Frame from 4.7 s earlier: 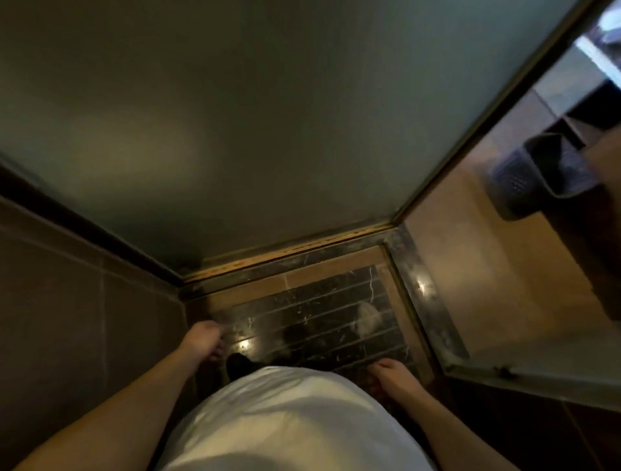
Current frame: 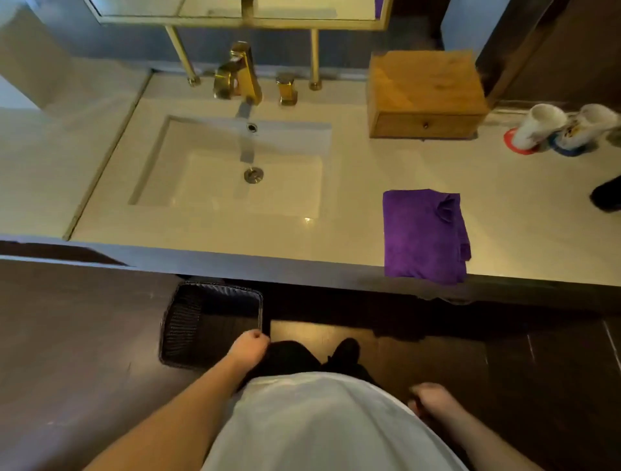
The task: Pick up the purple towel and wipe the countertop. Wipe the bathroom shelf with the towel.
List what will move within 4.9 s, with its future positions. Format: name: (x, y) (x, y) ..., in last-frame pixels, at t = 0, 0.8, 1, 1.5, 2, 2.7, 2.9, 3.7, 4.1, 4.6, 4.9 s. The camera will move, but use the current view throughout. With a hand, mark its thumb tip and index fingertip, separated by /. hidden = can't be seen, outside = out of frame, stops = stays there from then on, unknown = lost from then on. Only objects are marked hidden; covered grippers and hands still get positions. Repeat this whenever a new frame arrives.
purple towel: (424, 236) (424, 236) (424, 236) (424, 236) (427, 235) (421, 250) (429, 262) (447, 370) outside outside outside
left hand: (268, 346)/(272, 352) (365, 242)/(363, 220) (365, 242)/(365, 221) (363, 240)/(364, 218) (364, 239)/(364, 219) (361, 241)/(364, 220) (359, 242)/(364, 221) (466, 346)/(488, 298) outside unknown
right hand: (411, 395)/(405, 404) (405, 232)/(414, 209) (402, 228)/(411, 202) (397, 222)/(414, 198) (392, 227)/(408, 202) (412, 239)/(406, 235) (444, 238)/(435, 235) (460, 358)/(489, 350) outside unknown

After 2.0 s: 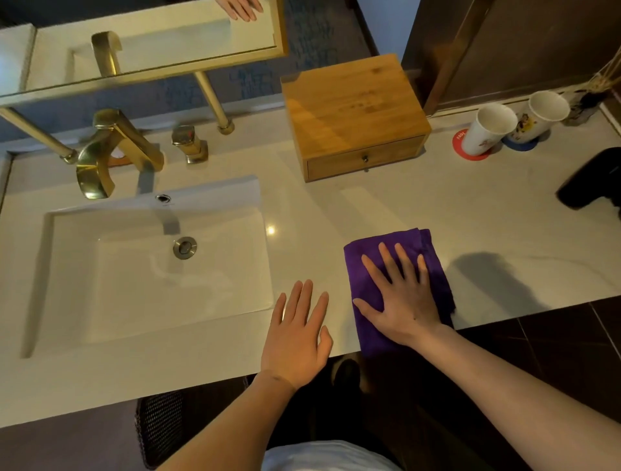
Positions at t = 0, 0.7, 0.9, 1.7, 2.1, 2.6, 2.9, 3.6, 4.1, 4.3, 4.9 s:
purple towel: (398, 284) (395, 303) (408, 327) outside outside hidden outside hidden hidden hidden hidden
left hand: (328, 324)/(323, 291) (325, 326)/(322, 292) (324, 328)/(323, 294) outside/(491, 414) outside unknown
right hand: (356, 299)/(368, 258) (382, 312)/(375, 299) (419, 321)/(407, 306) outside outside unknown

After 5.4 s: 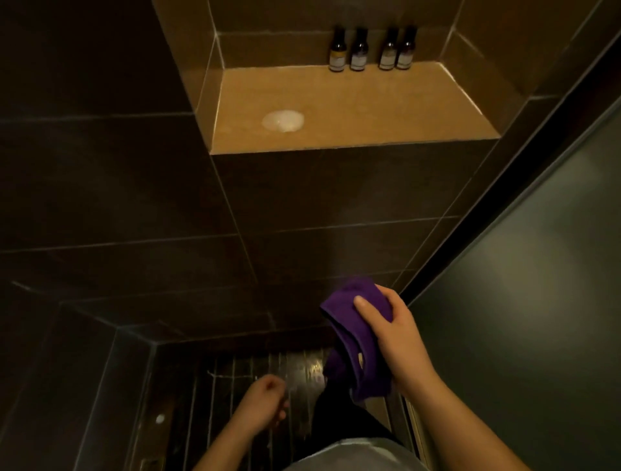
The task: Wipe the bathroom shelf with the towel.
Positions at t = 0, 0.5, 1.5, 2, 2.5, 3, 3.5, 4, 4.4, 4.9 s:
purple towel: (357, 335) (373, 179) (310, 102) (332, 73) (301, 104) (297, 116) (320, 112) (276, 113) (283, 118) (269, 105)
left hand: (282, 387)/(288, 392) (288, 183)/(289, 167) (257, 140)/(248, 118) (337, 56)/(318, 26) (275, 53)/(239, 6) (253, 133)/(234, 101) (259, 136)/(255, 109) (274, 131)/(259, 104) (261, 100)/(249, 68) (264, 110)/(245, 77)
right hand: (353, 300)/(361, 286) (367, 179)/(375, 139) (324, 57)/(309, 70) (344, 43)/(339, 22) (285, 81)/(279, 82) (271, 117)/(262, 90) (294, 110)/(278, 85) (244, 92)/(241, 77) (248, 146)/(229, 113) (236, 104)/(234, 77)

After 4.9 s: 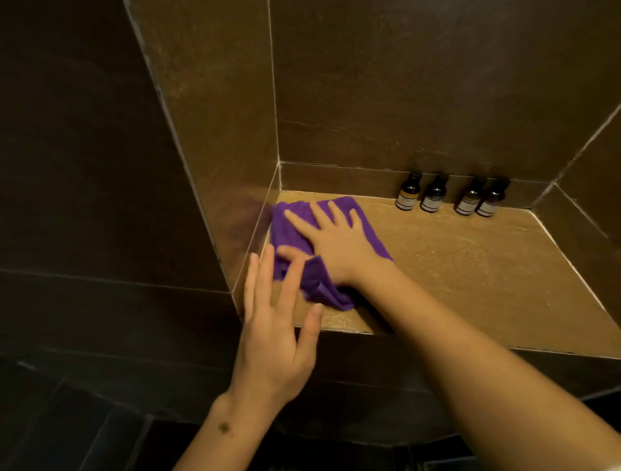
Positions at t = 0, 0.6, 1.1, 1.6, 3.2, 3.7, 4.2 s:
purple towel: (322, 251) (427, 284) (343, 286) (333, 258) (346, 321) (427, 448) outside
left hand: (317, 303)/(301, 251) (335, 331)/(321, 287) (319, 394)/(291, 309) (326, 363)/(315, 303) (304, 375)/(306, 322) outside outside
right hand: (284, 250)/(288, 212) (390, 259)/(397, 226) (289, 280)/(301, 234) (295, 233)/(305, 208) (324, 348)/(312, 284) outside/(441, 408) outside

